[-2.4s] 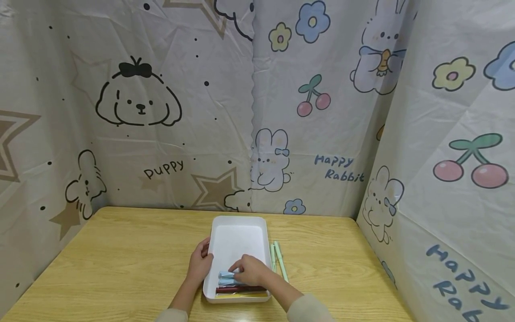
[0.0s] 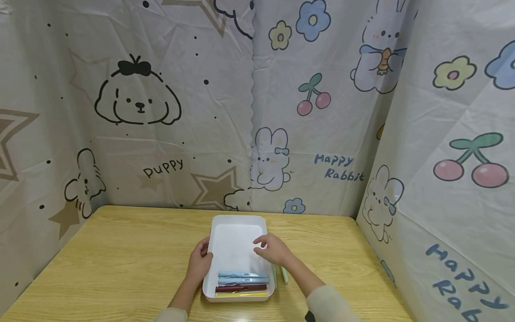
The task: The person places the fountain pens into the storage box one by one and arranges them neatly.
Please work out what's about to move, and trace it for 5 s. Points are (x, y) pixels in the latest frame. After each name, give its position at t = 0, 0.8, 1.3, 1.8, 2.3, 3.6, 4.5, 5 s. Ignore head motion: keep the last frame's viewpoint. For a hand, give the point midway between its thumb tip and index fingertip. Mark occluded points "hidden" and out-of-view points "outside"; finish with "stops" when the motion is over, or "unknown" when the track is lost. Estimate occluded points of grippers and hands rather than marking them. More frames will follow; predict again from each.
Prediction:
right hand: (254, 245) (270, 241) (275, 243) (279, 246) (278, 248) (278, 252) stops

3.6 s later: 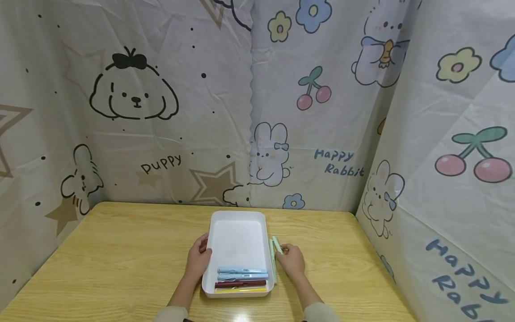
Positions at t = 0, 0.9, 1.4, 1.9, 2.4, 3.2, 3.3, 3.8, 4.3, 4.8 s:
light green fountain pen: (282, 255) (283, 255) (284, 255) (284, 251) (283, 248) (282, 245) (280, 246) (273, 247) (267, 249) (262, 250)
right hand: (278, 248) (278, 249) (279, 249) (280, 247) (278, 244) (276, 242) (274, 243) (268, 244) (261, 247) (256, 247)

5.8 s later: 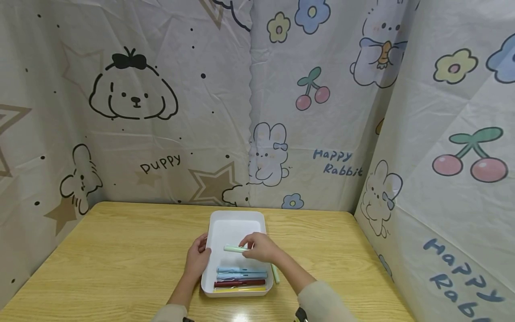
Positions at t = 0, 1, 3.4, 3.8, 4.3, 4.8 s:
light green fountain pen: (247, 250) (242, 257) (241, 263) stops
right hand: (242, 248) (237, 255) (237, 259) stops

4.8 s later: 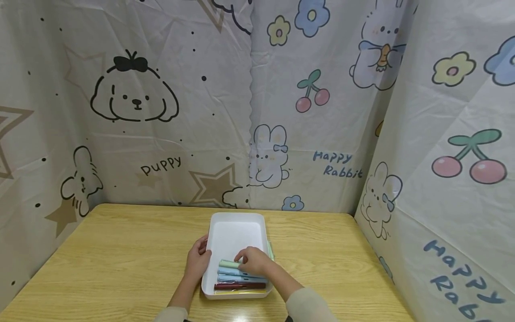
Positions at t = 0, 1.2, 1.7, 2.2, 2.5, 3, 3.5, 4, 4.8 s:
right hand: (238, 262) (239, 257) (244, 249) (252, 242) (259, 241) (270, 242) (272, 247) (272, 250) (270, 252)

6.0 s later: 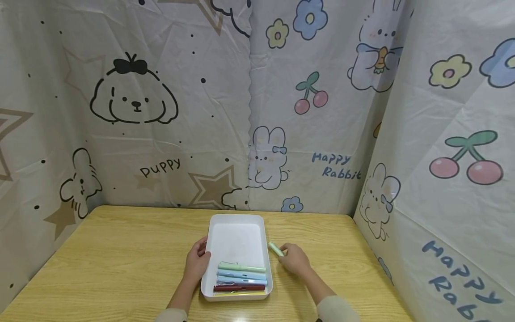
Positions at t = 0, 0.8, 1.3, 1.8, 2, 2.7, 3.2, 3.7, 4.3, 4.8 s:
light green fountain pen: (284, 257) (287, 252) (288, 249) (284, 248) (283, 248) (271, 247) (266, 248) (261, 249) (254, 250) (249, 253)
right hand: (278, 252) (282, 247) (282, 244) (279, 244) (278, 244) (268, 244) (261, 245) (256, 246) (250, 247) (244, 250)

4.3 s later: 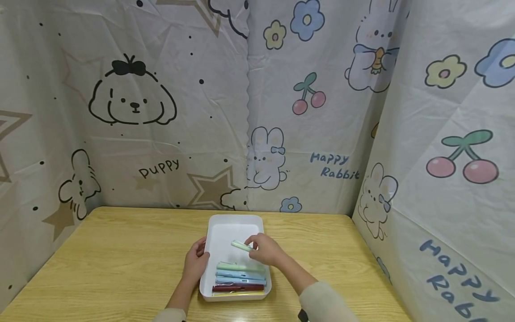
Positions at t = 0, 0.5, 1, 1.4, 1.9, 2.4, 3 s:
light green fountain pen: (253, 250) (247, 253) (243, 256) (240, 258) (241, 259) (241, 259) hidden
right hand: (248, 247) (243, 250) (238, 253) stops

